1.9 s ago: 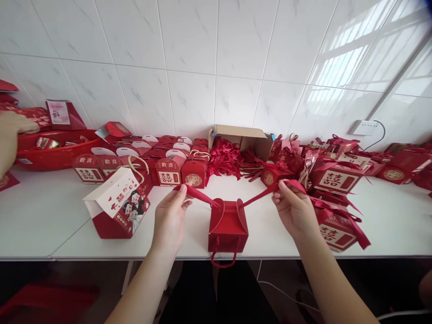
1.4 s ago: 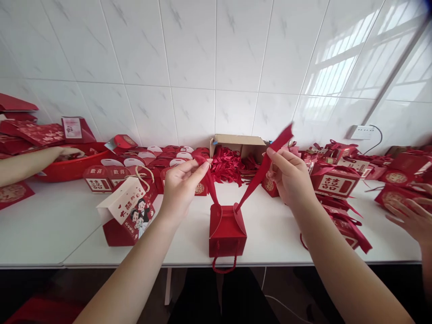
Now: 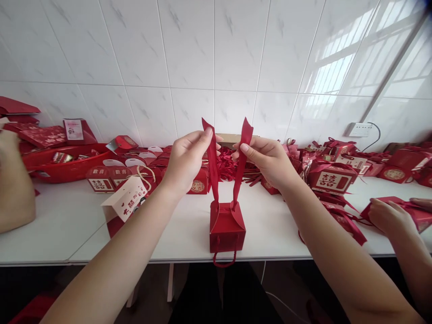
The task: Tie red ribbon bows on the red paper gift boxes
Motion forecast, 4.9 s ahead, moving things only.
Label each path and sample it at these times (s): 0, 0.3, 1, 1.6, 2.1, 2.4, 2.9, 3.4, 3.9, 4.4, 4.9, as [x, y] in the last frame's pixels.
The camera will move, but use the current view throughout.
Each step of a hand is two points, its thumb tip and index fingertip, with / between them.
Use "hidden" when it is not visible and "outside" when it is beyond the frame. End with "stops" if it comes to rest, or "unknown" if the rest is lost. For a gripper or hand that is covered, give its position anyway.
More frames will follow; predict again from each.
red satin ribbon: [240, 171] [227, 151] [228, 169] [229, 173] [225, 213] [226, 212] [224, 211] [226, 213] [226, 215] [242, 201] [233, 203]
left hand: [216, 126]/[222, 139] [227, 138]/[224, 143] [225, 169]/[222, 155] [210, 168]/[199, 139] [171, 221]/[169, 214] [175, 222]/[173, 214] [210, 212]/[209, 204] [217, 214]/[213, 211] [215, 217]/[197, 223] [235, 215]/[223, 198] [225, 198]/[220, 187]
right hand: [242, 145]/[235, 148] [229, 154]/[229, 155] [237, 165]/[235, 175] [266, 161]/[259, 166] [288, 211]/[290, 218] [289, 216]/[289, 222] [251, 210]/[247, 205] [239, 212]/[248, 225] [247, 215]/[255, 223] [252, 198]/[252, 208] [231, 208]/[229, 209]

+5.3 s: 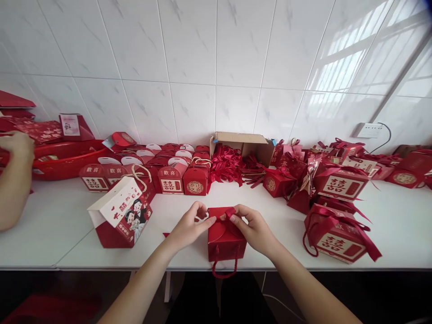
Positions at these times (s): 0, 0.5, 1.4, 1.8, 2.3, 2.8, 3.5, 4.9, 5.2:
red gift box with cord handle: [226, 236] [224, 239] [224, 238] [224, 240] [225, 242] [223, 239] [229, 245] stops
red satin ribbon: [226, 214] [218, 212] [227, 208] [224, 212] [224, 214] [228, 215] [227, 229] [230, 235] [231, 235]
left hand: [215, 215]/[207, 215] [213, 211]/[205, 230] [219, 210]/[216, 216] [222, 213]/[218, 214] [222, 213]/[221, 211] [224, 215]/[223, 219] [223, 219]/[224, 226] [224, 227]/[217, 230] [225, 219]/[216, 220]
right hand: [229, 213]/[226, 222] [223, 215]/[221, 219] [227, 211]/[233, 209] [226, 218]/[223, 212] [224, 215]/[222, 225] [227, 211]/[223, 220] [230, 215]/[227, 208] [236, 229]/[221, 238] [233, 234]/[221, 239]

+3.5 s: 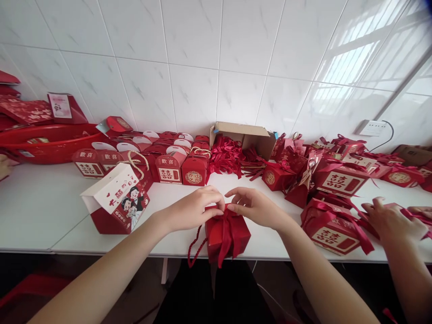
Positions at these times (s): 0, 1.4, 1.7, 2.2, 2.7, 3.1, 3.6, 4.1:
left hand: [222, 211]/[223, 217] [223, 218]/[216, 221] [224, 211]/[215, 211] [227, 212]/[216, 214] [232, 215]/[225, 218] [234, 223]/[215, 220] [233, 223]/[227, 218] [230, 216]/[228, 217]
right hand: [229, 207]/[226, 199] [234, 221]/[219, 229] [232, 225]/[219, 230] [233, 222]/[220, 232] [241, 210]/[244, 212] [243, 212]/[254, 213] [247, 212]/[248, 209] [241, 213]/[245, 220]

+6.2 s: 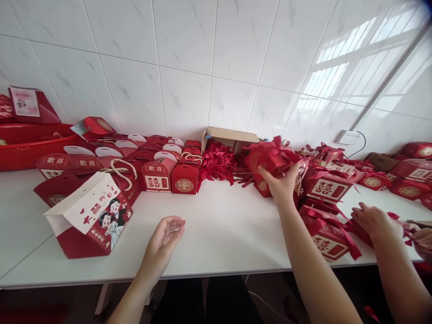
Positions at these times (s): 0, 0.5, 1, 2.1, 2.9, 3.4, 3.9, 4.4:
red gift box with cord handle: [271, 160] [276, 169] [283, 169] [278, 165] stops
red satin ribbon: [275, 148] [278, 152] [284, 153] [281, 147] stops
red and cream gift box with cartoon couple: [90, 216] [90, 216] [90, 216] [90, 216] [90, 216] [90, 216] [158, 233] [190, 213]
left hand: [184, 225]/[179, 221] [182, 225]/[178, 222] [184, 226]/[178, 225] [184, 228]/[180, 226] [182, 227]/[181, 228] [110, 230]/[34, 238] [152, 218]/[112, 201] [195, 219]/[177, 208]
right hand: [259, 170]/[288, 154] [258, 172]/[279, 159] [260, 180]/[272, 171] [265, 175]/[270, 174] [253, 182]/[257, 180] [249, 191]/[245, 187] [244, 189]/[246, 185] [237, 182]/[237, 176]

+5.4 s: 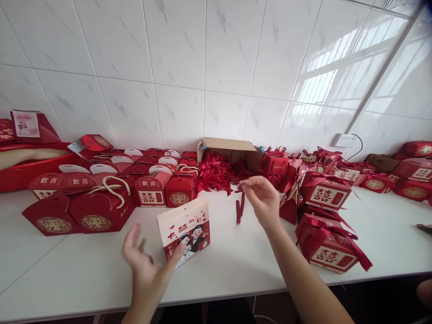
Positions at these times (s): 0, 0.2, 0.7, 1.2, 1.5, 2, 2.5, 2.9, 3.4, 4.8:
red and cream gift box with cartoon couple: [186, 232] [186, 232] [186, 232] [186, 232] [186, 232] [191, 237] [211, 276] [217, 289] [226, 271] [226, 291]
dark red strap handle: [242, 188] [232, 237] [220, 312] outside outside [231, 319] [219, 285] hidden hidden outside
left hand: [180, 243]/[142, 228] [191, 285]/[180, 287] [210, 310]/[212, 307] outside outside [188, 224]/[170, 200] [206, 262]/[211, 266] [216, 296]/[213, 288] [229, 288]/[194, 275] outside
right hand: [245, 187]/[245, 186] [243, 252]/[244, 259] outside outside outside [225, 305]/[228, 303] [218, 269]/[216, 267] [222, 285]/[237, 256] [230, 300]/[245, 311] outside

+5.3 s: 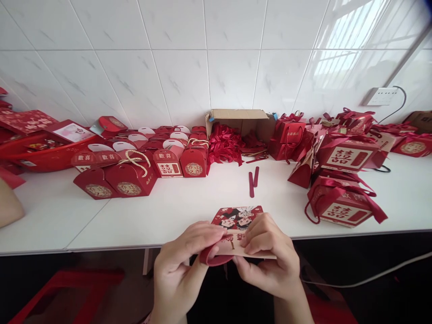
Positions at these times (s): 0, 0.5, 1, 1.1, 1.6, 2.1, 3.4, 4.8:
red and cream gift box with cartoon couple: [236, 231] [238, 231] [238, 229] [236, 227] [232, 233] [230, 236] [225, 225] [257, 199]
dark red strap handle: [215, 257] [220, 261] [223, 276] [223, 280] [218, 274] [215, 285] [236, 286] [269, 171]
left hand: [216, 248]/[224, 241] [226, 253]/[234, 239] [229, 270]/[239, 264] [229, 274]/[238, 268] [225, 267]/[216, 254] [202, 273]/[213, 257] [232, 276]/[241, 298] [251, 221]/[236, 191]
right hand: [238, 253]/[248, 256] [241, 253]/[251, 256] [240, 258]/[252, 260] [239, 260]/[251, 262] [237, 262]/[248, 264] [240, 268]/[247, 276] [234, 259]/[228, 258] [262, 210]/[270, 204]

